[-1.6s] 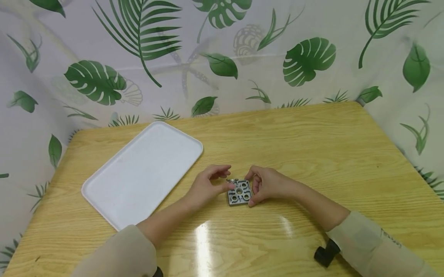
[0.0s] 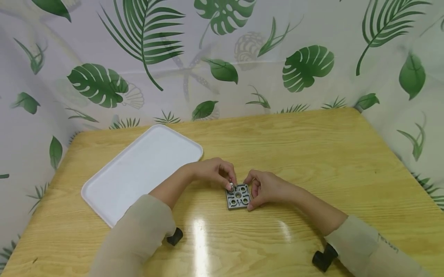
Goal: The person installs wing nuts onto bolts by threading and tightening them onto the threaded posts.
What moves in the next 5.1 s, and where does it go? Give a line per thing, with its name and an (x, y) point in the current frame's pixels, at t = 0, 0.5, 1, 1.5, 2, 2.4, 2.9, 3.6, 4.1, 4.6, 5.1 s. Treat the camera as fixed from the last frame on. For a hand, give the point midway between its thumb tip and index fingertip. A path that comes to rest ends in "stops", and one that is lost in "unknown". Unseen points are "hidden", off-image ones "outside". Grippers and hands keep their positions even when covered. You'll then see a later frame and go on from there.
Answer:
left hand: (239, 183) (240, 175) (242, 178) (242, 181) (240, 183) (239, 171) (239, 179) stops

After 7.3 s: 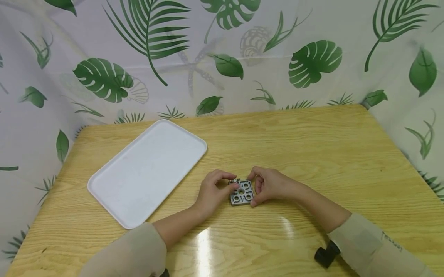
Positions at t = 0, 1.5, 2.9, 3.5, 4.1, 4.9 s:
left hand: (244, 178) (242, 174) (244, 177) (245, 179) (238, 169) (245, 175)

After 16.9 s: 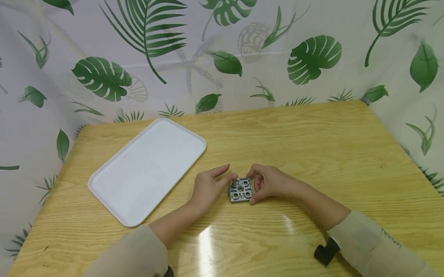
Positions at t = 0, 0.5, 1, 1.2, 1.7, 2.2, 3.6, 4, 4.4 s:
left hand: (241, 167) (243, 171) (245, 170) (246, 172) (246, 175) (240, 176) (243, 178) (242, 178) (243, 171)

